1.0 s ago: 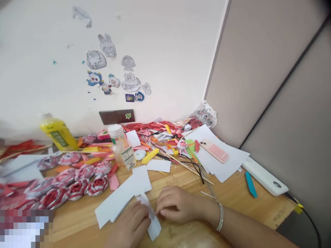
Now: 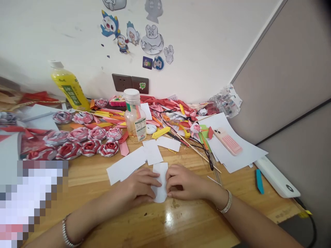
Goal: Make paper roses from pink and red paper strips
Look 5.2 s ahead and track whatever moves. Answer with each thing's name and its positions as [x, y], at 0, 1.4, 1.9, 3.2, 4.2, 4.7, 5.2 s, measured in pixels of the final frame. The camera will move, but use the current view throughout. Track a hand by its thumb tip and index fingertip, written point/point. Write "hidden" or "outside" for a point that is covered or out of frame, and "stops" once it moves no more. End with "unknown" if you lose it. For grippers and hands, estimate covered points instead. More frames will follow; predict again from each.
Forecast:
left hand: [154, 199]/[156, 202] [158, 187]/[155, 195] [159, 185]/[155, 192] [157, 187]/[154, 189] [154, 202]/[163, 183] [157, 203]/[163, 184] [155, 201]/[162, 190]
right hand: [166, 199]/[168, 194] [160, 190]/[163, 188] [162, 184]/[164, 186] [168, 208]/[161, 203] [174, 178]/[179, 176] [167, 203]/[166, 195] [169, 185]/[169, 187]

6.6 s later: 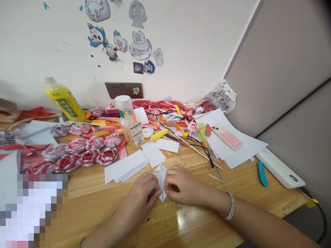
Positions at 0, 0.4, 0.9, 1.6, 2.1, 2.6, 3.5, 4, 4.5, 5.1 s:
left hand: [161, 188]/[158, 197] [158, 188]/[158, 195] [157, 187]/[157, 191] [161, 187]/[157, 190] [161, 188]/[157, 190] [145, 171]/[144, 183] [140, 169]/[139, 185] [149, 180]/[147, 186] [151, 184]/[154, 186] [153, 177]/[154, 177]
right hand: [166, 191]/[168, 192] [165, 188]/[167, 190] [164, 200]/[167, 200] [170, 203]/[166, 202] [170, 209]/[166, 205] [170, 207]/[164, 207] [171, 196]/[170, 199] [171, 181]/[168, 175] [166, 180]/[166, 183] [168, 178]/[160, 174]

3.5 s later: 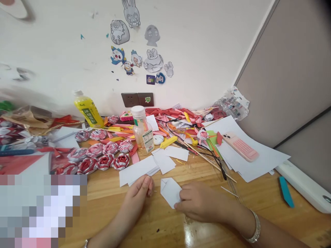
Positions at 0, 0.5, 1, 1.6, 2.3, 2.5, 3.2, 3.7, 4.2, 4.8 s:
white folded paper piece: [171, 192] [170, 196] [171, 195] [169, 193] [169, 195] [170, 197] [172, 199] [171, 203] [170, 203] [168, 200]
left hand: [151, 176]/[150, 192] [159, 188]/[158, 193] [161, 192]/[164, 194] [164, 185]/[164, 185] [164, 191]/[164, 189] [164, 195]/[167, 190] [165, 192]/[166, 197] [168, 195]/[167, 204] [169, 194]/[165, 205] [169, 192]/[160, 202]
right hand: [181, 207]/[180, 209] [181, 190]/[178, 184] [176, 189]/[176, 192] [178, 187]/[170, 182] [176, 197]/[168, 185] [174, 197]/[166, 191] [173, 192]/[170, 196] [171, 194]/[169, 198] [172, 197]/[169, 199] [174, 194]/[169, 196]

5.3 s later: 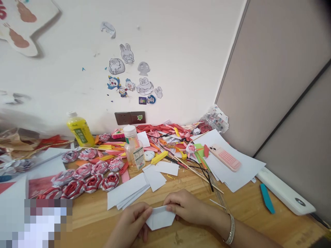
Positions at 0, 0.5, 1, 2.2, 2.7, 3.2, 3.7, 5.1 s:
white folded paper piece: [160, 218] [159, 223] [160, 223] [162, 218] [163, 212] [158, 215] [150, 199] [154, 210]
left hand: [157, 205]/[150, 222] [158, 213]/[151, 226] [160, 213]/[153, 227] unknown
right hand: [165, 209]/[162, 213] [163, 217]/[160, 218] [164, 212]/[160, 218] [168, 210]/[158, 213] [166, 198]/[162, 198] [160, 203]/[154, 196] [158, 203]/[157, 204] [157, 205]/[152, 206]

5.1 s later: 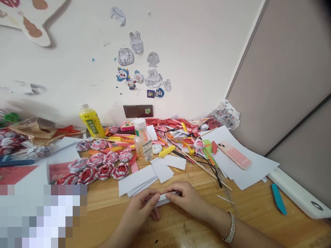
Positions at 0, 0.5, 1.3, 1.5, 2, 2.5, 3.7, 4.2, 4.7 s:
white folded paper piece: [163, 200] [163, 201] [163, 201] [164, 200] [162, 199] [162, 199] [161, 192] [157, 203] [158, 196]
left hand: [163, 194]/[162, 199] [165, 196]/[161, 202] [163, 195]/[156, 203] [161, 193]/[155, 201] [162, 197]/[157, 198] [163, 202]/[162, 196] [155, 188]/[152, 203] [152, 192]/[153, 217] [152, 187]/[149, 208]
right hand: [165, 196]/[160, 196] [165, 197]/[161, 198] [167, 196]/[162, 198] [171, 194]/[163, 195] [167, 200]/[161, 198] [164, 202]/[159, 195] [168, 191]/[166, 192] [160, 206]/[163, 216] [164, 195]/[177, 203]

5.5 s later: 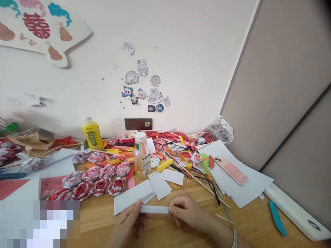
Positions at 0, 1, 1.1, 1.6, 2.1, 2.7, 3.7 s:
white folded paper piece: [155, 209] [148, 198] [149, 199] [149, 197] [148, 198] [149, 197] hidden
yellow folded paper strip: [164, 165] [164, 165] [161, 170] [157, 176] [142, 209] [146, 206] [143, 201]
left hand: [144, 200]/[148, 222] [147, 201]/[150, 218] [147, 201]/[150, 218] [148, 201]/[152, 202] [152, 204]/[145, 216] [146, 197]/[145, 207] [143, 196]/[137, 212]
right hand: [167, 207]/[172, 220] [165, 170]/[162, 166] [166, 169]/[163, 167] [165, 180]/[162, 179] [150, 215]/[146, 217] [154, 217]/[146, 206] [158, 206]/[167, 215]

